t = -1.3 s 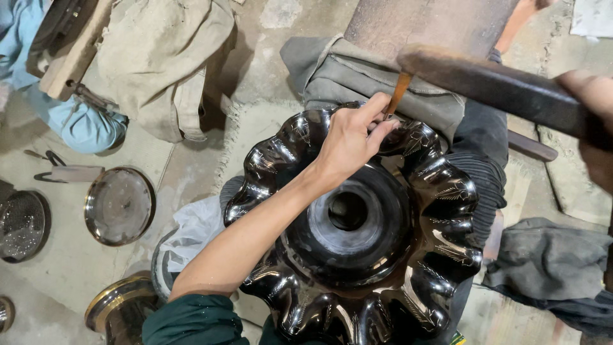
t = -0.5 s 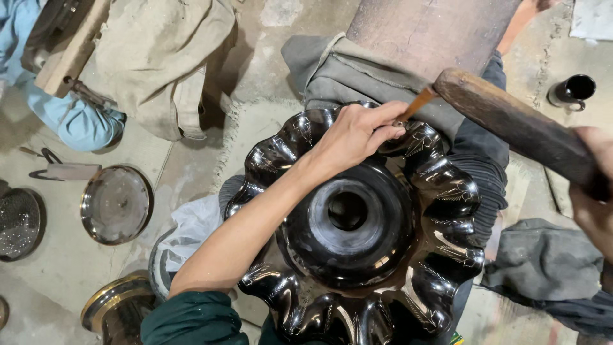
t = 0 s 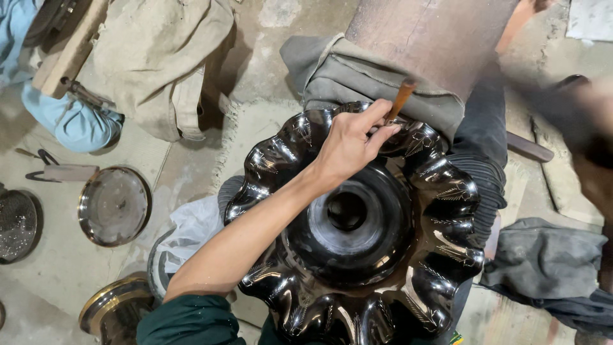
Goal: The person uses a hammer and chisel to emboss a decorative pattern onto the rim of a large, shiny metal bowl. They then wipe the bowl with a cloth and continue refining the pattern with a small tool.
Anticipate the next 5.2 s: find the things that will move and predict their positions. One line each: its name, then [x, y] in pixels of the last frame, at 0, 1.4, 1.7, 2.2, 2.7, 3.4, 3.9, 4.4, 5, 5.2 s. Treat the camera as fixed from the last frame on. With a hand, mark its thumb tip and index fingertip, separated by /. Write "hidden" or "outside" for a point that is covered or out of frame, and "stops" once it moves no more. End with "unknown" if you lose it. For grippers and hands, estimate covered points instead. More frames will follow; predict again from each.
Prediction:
engraved dark metal vase with fluted bowl rim: [350, 220] [350, 220] [350, 220] [350, 220] [350, 220] [350, 220] [350, 220] [350, 220] [359, 216] [361, 212]
small orange-handled chisel: [398, 103] [408, 106] [401, 105] [420, 118] [423, 118] [397, 120] [390, 119] [321, 77] [265, 111] [271, 109]
dark wooden mallet stick: [560, 115] [580, 189] [544, 151] [580, 110] [591, 145] [509, 123] [498, 112] outside outside outside
left hand: [398, 128]/[392, 110] [405, 131]/[398, 107] [401, 130]/[389, 110] [404, 141]/[421, 113] [404, 140]/[419, 115] [399, 138]/[398, 120] [394, 134]/[394, 114] [339, 102]/[328, 92] [271, 129]/[268, 128] [294, 136]/[275, 127]
right hand: [547, 129]/[559, 104] [526, 212]/[543, 217] [515, 198]/[546, 201] [549, 182]/[561, 175] [563, 177]/[571, 173] [563, 148]/[568, 131] [566, 147]/[563, 116] [569, 216]/[596, 226] [506, 252]/[510, 245] [541, 245]/[539, 232]

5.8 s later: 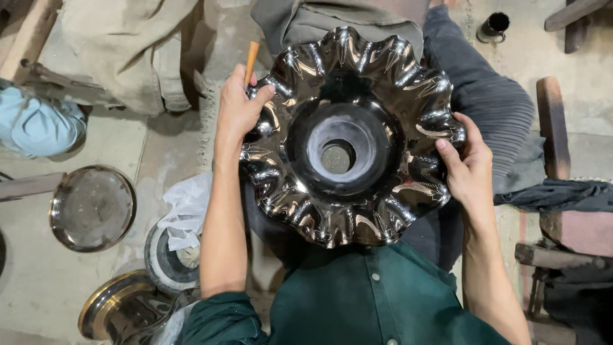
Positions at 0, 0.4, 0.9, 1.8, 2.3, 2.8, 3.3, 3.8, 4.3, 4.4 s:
engraved dark metal vase with fluted bowl rim: [343, 142] [343, 142] [343, 153] [343, 166] [344, 168] [388, 169] [474, 180] [516, 208] [516, 197] [523, 191]
small orange-handled chisel: [250, 67] [249, 71] [238, 90] [240, 100] [245, 98] [288, 65] [386, 38] [445, 27] [426, 33] [423, 37]
left hand: [276, 85]/[250, 83] [273, 88]/[248, 86] [263, 108]/[243, 108] [261, 125]/[252, 113] [252, 123]/[256, 107] [288, 93]/[304, 75] [385, 74]/[398, 55] [448, 72]/[457, 51] [435, 73]/[443, 51] [439, 77]/[443, 54]
right hand: [438, 140]/[451, 114] [438, 139]/[452, 112] [436, 150]/[447, 122] [485, 176]/[446, 160] [450, 189]/[422, 179] [495, 210]/[470, 197] [543, 223]/[522, 207] [598, 269]/[585, 250] [560, 260]/[552, 246] [543, 244]/[536, 231]

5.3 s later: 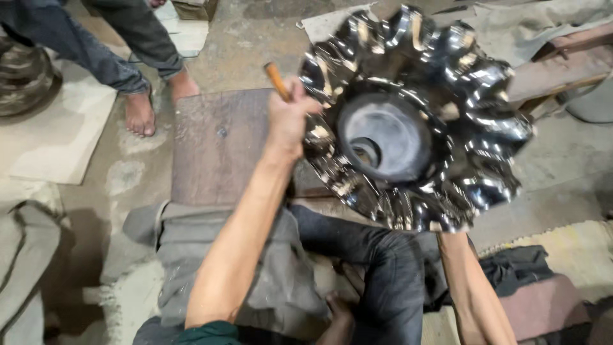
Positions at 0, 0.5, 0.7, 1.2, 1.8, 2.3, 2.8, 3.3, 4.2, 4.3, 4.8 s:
engraved dark metal vase with fluted bowl rim: [397, 125] [351, 67] [350, 70] [349, 66] [347, 61] [315, 152] stops
small orange-handled chisel: [279, 83] [257, 68] [264, 70] [266, 68] [276, 71] [323, 198] [288, 278] [239, 309] outside outside outside
left hand: [319, 102]/[297, 98] [290, 52]/[269, 56] [298, 51]/[274, 56] [297, 50]/[278, 50] [284, 72]/[269, 52] [322, 209]/[326, 196] [288, 315]/[274, 283] outside outside outside outside
right hand: [431, 152]/[432, 145] [374, 86]/[376, 79] [374, 85]/[375, 77] [381, 94]/[381, 86] [399, 102]/[392, 100] [348, 230]/[343, 212] [302, 274]/[295, 268] [242, 321]/[238, 318] outside outside outside

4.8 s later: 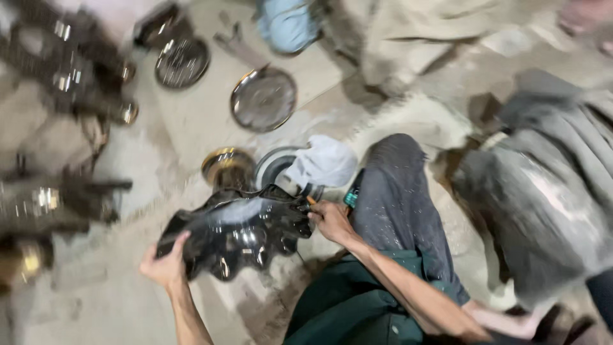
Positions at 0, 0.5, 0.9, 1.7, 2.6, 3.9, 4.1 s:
plain dark metal vase with fluted bowl rim: [235, 222] [214, 213] [369, 203] [473, 269] [462, 257] [458, 264] [454, 257]
small orange-handled chisel: [311, 201] [333, 210] [570, 296] outside outside outside outside
left hand: [183, 228]/[170, 230] [154, 180]/[135, 185] [282, 140]/[269, 137] [464, 190]/[419, 189] [485, 188]/[484, 144] [600, 317]/outside outside
right hand: [308, 214]/[310, 210] [333, 236]/[331, 235] [537, 317]/[540, 309] outside outside outside outside

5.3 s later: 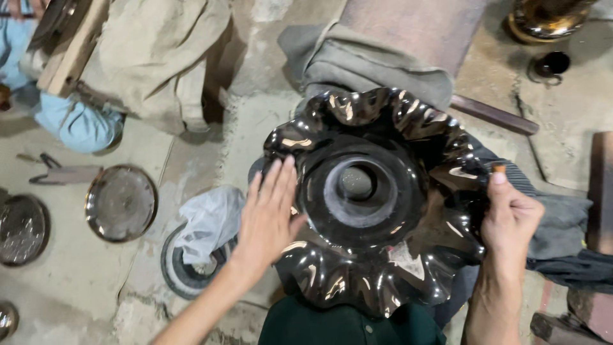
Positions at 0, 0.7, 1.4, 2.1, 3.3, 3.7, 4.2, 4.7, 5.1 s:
plain dark metal vase with fluted bowl rim: [369, 196] [376, 190] [368, 197] [358, 197] [343, 189] [322, 194] [345, 192] [350, 192] [343, 192]
small orange-handled chisel: [498, 172] [501, 164] [499, 167] [497, 172] [456, 79] [523, 246] hidden hidden hidden
grey wiping cloth: [560, 225] [560, 225] [560, 225] [560, 225] [560, 225] [560, 225] [556, 225] outside [432, 156]
left hand: [305, 217]/[292, 166] [350, 182]/[314, 117] [375, 149]/[338, 86] [477, 312]/[485, 215] [264, 170]/[246, 157] [250, 177]/[231, 172] [263, 176]/[245, 170] [282, 172]/[245, 146] [320, 154]/[306, 81]
right hand: [499, 176]/[488, 211] [503, 170]/[488, 206] [501, 173]/[488, 208] [497, 178]/[480, 198] [435, 100]/[440, 89] [523, 236]/[525, 243] [503, 238]/[541, 231] [608, 280]/[607, 264] [401, 202]/[408, 148]

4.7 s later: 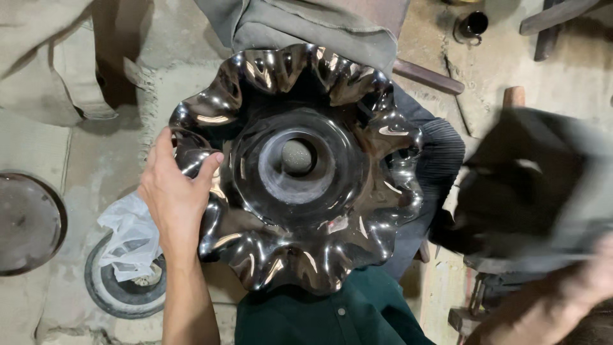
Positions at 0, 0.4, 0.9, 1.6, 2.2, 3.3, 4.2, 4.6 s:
plain dark metal vase with fluted bowl rim: [299, 168] [293, 169] [297, 169] [301, 166] [303, 164] [302, 166] [308, 160] [311, 154]
grey wiping cloth: [536, 187] [384, 123] [408, 141] [409, 170] [314, 225] [416, 209] [378, 227] [349, 259]
left hand: [221, 156]/[168, 128] [263, 131]/[234, 41] [281, 116]/[281, 41] [290, 111]/[271, 49] [296, 107]/[273, 41] [294, 105]/[272, 43] [297, 100]/[269, 40] [299, 97]/[269, 42]
right hand: [527, 217]/[526, 204] [353, 172]/[355, 116] [386, 210]/[408, 179] [375, 216]/[370, 171] [282, 261]/[277, 216] [393, 235]/[389, 210] [305, 249]/[294, 197] [256, 230]/[247, 187]

